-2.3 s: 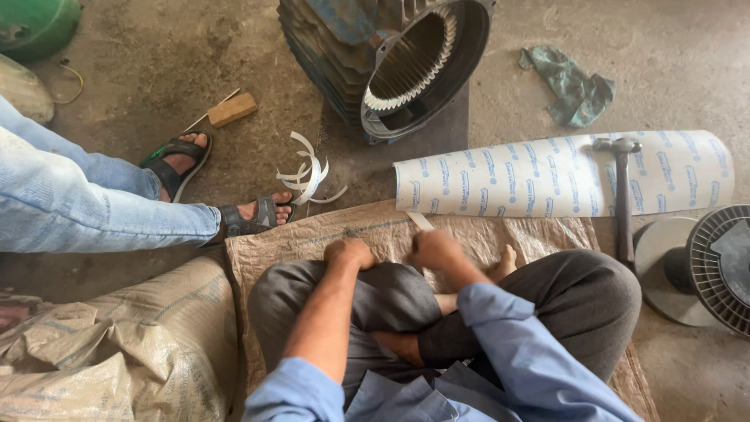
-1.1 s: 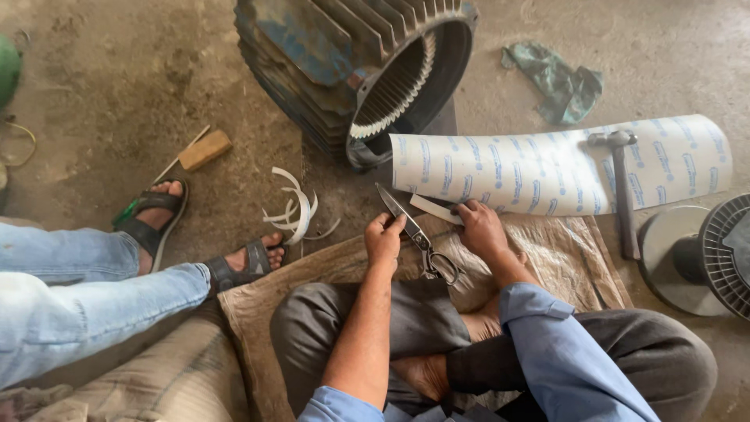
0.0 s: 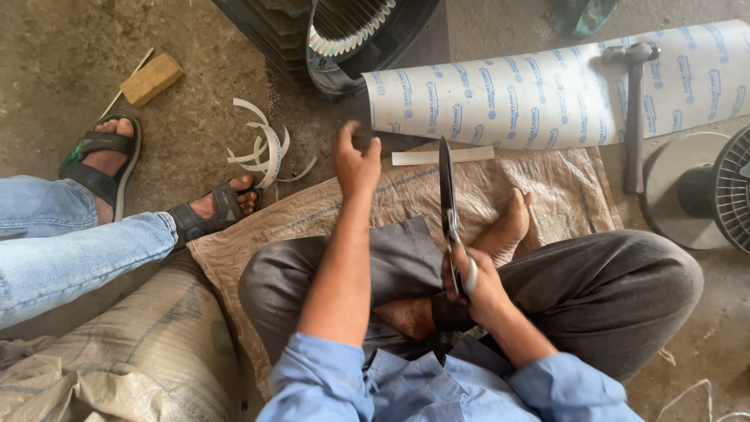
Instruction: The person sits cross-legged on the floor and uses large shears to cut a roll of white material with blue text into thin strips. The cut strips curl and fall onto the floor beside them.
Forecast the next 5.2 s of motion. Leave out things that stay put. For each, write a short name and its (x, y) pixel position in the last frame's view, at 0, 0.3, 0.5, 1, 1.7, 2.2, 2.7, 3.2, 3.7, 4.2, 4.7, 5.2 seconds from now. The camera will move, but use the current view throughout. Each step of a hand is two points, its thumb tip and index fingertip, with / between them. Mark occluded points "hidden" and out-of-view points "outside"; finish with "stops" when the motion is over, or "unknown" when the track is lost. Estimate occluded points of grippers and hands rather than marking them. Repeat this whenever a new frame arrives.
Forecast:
large metal shears: (451, 223) (436, 258) (429, 255) (414, 231) (414, 245) (412, 247) (412, 248) (411, 251) (408, 239) (408, 228) (410, 230) (409, 219)
rolled white sheet with blue text: (560, 96) (549, 94) (559, 91) (550, 108) (544, 113) (545, 112) (543, 115) (541, 117) (536, 122) stops
left hand: (379, 143)/(365, 131) (385, 131)/(379, 123) (397, 128)/(395, 124) (385, 165)/(380, 151) (386, 185)/(369, 156) (387, 186)/(370, 157) (386, 187)/(369, 159) (384, 183)/(367, 157) (380, 167)/(365, 145) (381, 172)/(366, 149) (381, 169)/(366, 151) (377, 154)/(364, 134)
right hand: (453, 247)/(441, 266) (459, 278)/(428, 302) (449, 278)/(422, 295) (418, 251)/(408, 277) (416, 270)/(415, 290) (413, 273)/(415, 295) (412, 275)/(415, 296) (410, 280)/(417, 301) (410, 263)/(410, 287) (410, 250)/(414, 273) (410, 253)/(418, 275) (409, 238)/(415, 262)

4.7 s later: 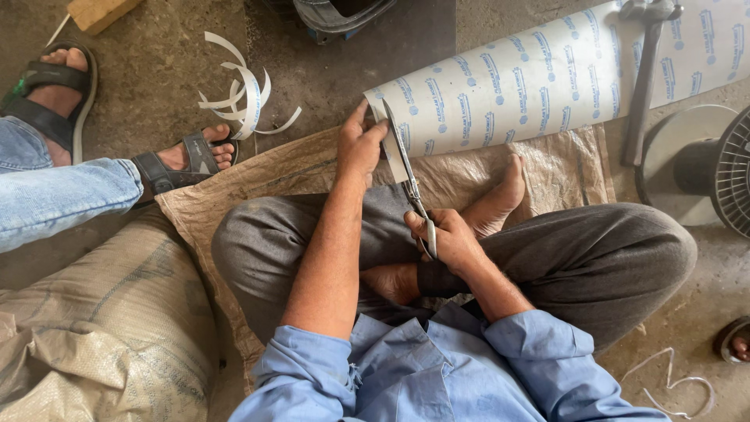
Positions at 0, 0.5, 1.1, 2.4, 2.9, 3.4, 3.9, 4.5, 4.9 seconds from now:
large metal shears: (411, 190) (411, 178) (404, 159) (399, 138) (432, 160) (454, 183) (458, 178) (453, 180) (450, 178)
rolled white sheet with blue text: (562, 73) (561, 71) (561, 70) (584, 60) (590, 79) stops
curled white paper strip: hidden (391, 143) (387, 133) (381, 116) (257, 64) hidden hidden hidden hidden
left hand: (382, 121)/(366, 100) (380, 104)/(366, 79) (380, 106)/(364, 79) (377, 91)/(363, 66) (260, 62)/(251, 45) (366, 152)/(345, 120) (380, 180)/(363, 167) (406, 193)/(378, 178) (296, 133)/(293, 127)
right hand: (410, 214)/(416, 237) (411, 198)/(414, 223) (402, 182)/(407, 207) (396, 165)/(401, 190) (432, 197)/(427, 215) (458, 221)/(434, 229) (457, 219)/(439, 226) (450, 212)/(434, 225) (445, 209)/(431, 224)

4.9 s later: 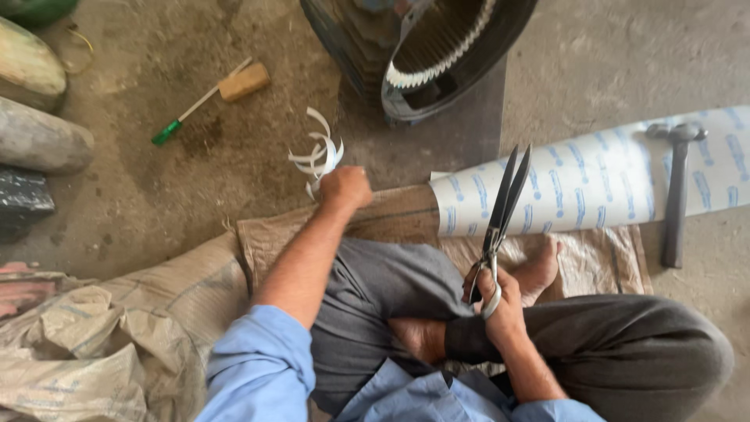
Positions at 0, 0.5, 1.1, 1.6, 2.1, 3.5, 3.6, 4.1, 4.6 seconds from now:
large metal shears: (492, 244) (498, 257) (478, 320) (476, 289) (474, 288) (467, 271) (466, 267) (465, 254) (466, 242)
rolled white sheet with blue text: (612, 178) (612, 178) (662, 174) (651, 178) (634, 195) (613, 186) stops
left hand: (361, 189)/(359, 184) (426, 236)/(410, 212) (455, 191)/(449, 192) (450, 203)/(448, 189) (448, 213)/(450, 192) (453, 213)/(450, 185) (453, 215)/(450, 186) (452, 218)/(447, 192) (447, 203)/(441, 175)
right hand: (485, 270)/(470, 284) (491, 289)/(476, 299) (483, 353)/(471, 372) (477, 310)/(467, 332) (476, 315)/(466, 331) (461, 294)/(463, 317) (463, 286)/(463, 311) (462, 272)/(463, 299) (465, 264)/(463, 291)

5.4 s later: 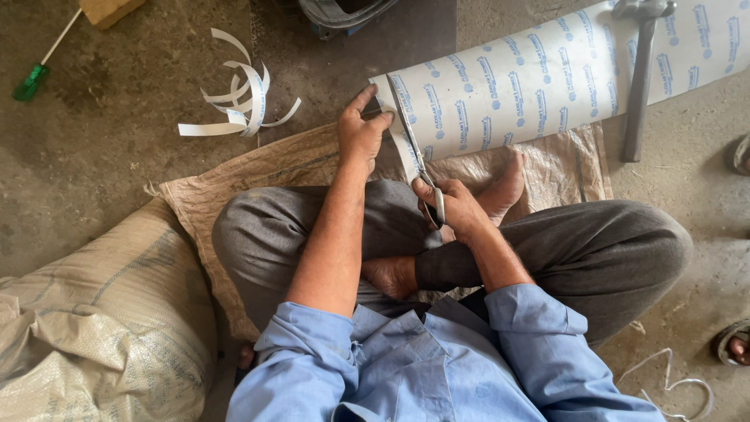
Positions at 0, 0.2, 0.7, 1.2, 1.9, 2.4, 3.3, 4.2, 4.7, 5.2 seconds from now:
large metal shears: (418, 158) (418, 157) (413, 145) (407, 139) (442, 179) (445, 247) (430, 194) (431, 192) (426, 174) (426, 173)
rolled white sheet with blue text: (567, 70) (566, 68) (566, 67) (565, 69) (583, 72) (578, 61) (567, 65) (570, 66) stops
curled white paper strip: (396, 129) (396, 130) (394, 123) (389, 116) (262, 64) (318, 64) stops
left hand: (390, 118)/(375, 87) (389, 118)/(376, 86) (388, 118)/(377, 85) (388, 119)/(377, 86) (277, 77)/(251, 45) (411, 135)/(389, 104) (402, 120)/(390, 99) (400, 120)/(390, 99) (400, 123)/(389, 103) (401, 113)/(390, 92)
right hand: (417, 179)/(421, 205) (416, 181)/(423, 208) (414, 164)/(419, 195) (402, 157)/(406, 183) (446, 213)/(433, 230) (460, 263)/(444, 291) (437, 213)/(431, 239) (436, 211)/(432, 238) (430, 193)/(428, 222) (426, 192)/(431, 222)

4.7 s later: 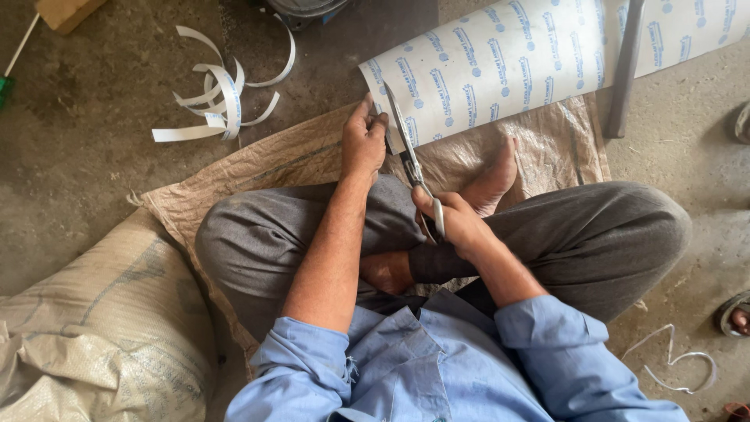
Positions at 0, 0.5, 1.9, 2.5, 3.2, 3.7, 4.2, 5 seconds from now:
large metal shears: (412, 171) (413, 170) (401, 139) (394, 124) (437, 234) (422, 192) (421, 182) (422, 184)
curled white paper strip: hidden hidden (379, 110) (374, 97) (243, 102) stops
left hand: (384, 117)/(371, 95) (385, 105)/(372, 83) (376, 83)/(363, 63) (375, 85)/(360, 60) (400, 122)/(377, 102) (398, 116)/(385, 88) (393, 115)/(380, 89) (392, 118)/(382, 95)
right hand: (417, 191)/(418, 220) (413, 191)/(421, 220) (399, 158)/(410, 190) (392, 144)/(398, 169) (453, 249)/(435, 280) (428, 213)/(422, 240) (423, 204)/(422, 230) (421, 204)/(426, 232)

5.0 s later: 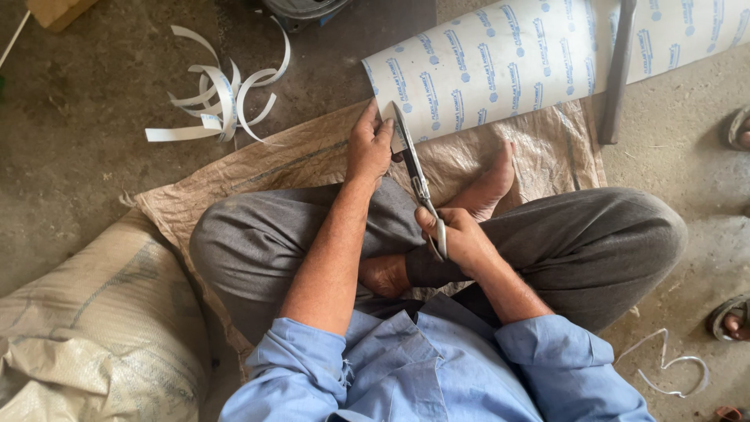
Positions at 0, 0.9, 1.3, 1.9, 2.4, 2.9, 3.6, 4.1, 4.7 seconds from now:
large metal shears: (421, 188) (417, 171) (406, 150) (407, 144) (403, 134) (396, 127) (439, 213) (433, 230) (422, 187)
rolled white sheet with blue text: (557, 49) (558, 44) (551, 46) (553, 48) (549, 44) (554, 43) (572, 48) (572, 41) (566, 46)
curled white paper strip: hidden hidden (383, 118) (382, 110) (378, 103) (369, 102) (241, 46) stops
left hand: (389, 121)/(380, 98) (385, 100)/(375, 84) (384, 103)/(377, 86) (377, 88)/(370, 70) (378, 89)/(369, 72) (368, 93)/(357, 73) (335, 74)/(312, 58) (404, 115)/(387, 80) (394, 115)/(379, 90)
right hand: (420, 207)/(424, 235) (418, 190)/(424, 217) (407, 171)/(412, 199) (407, 163)/(412, 189) (400, 152)/(406, 175) (395, 148)/(400, 169) (452, 242)/(434, 260) (442, 252)/(431, 274) (423, 210)/(421, 235)

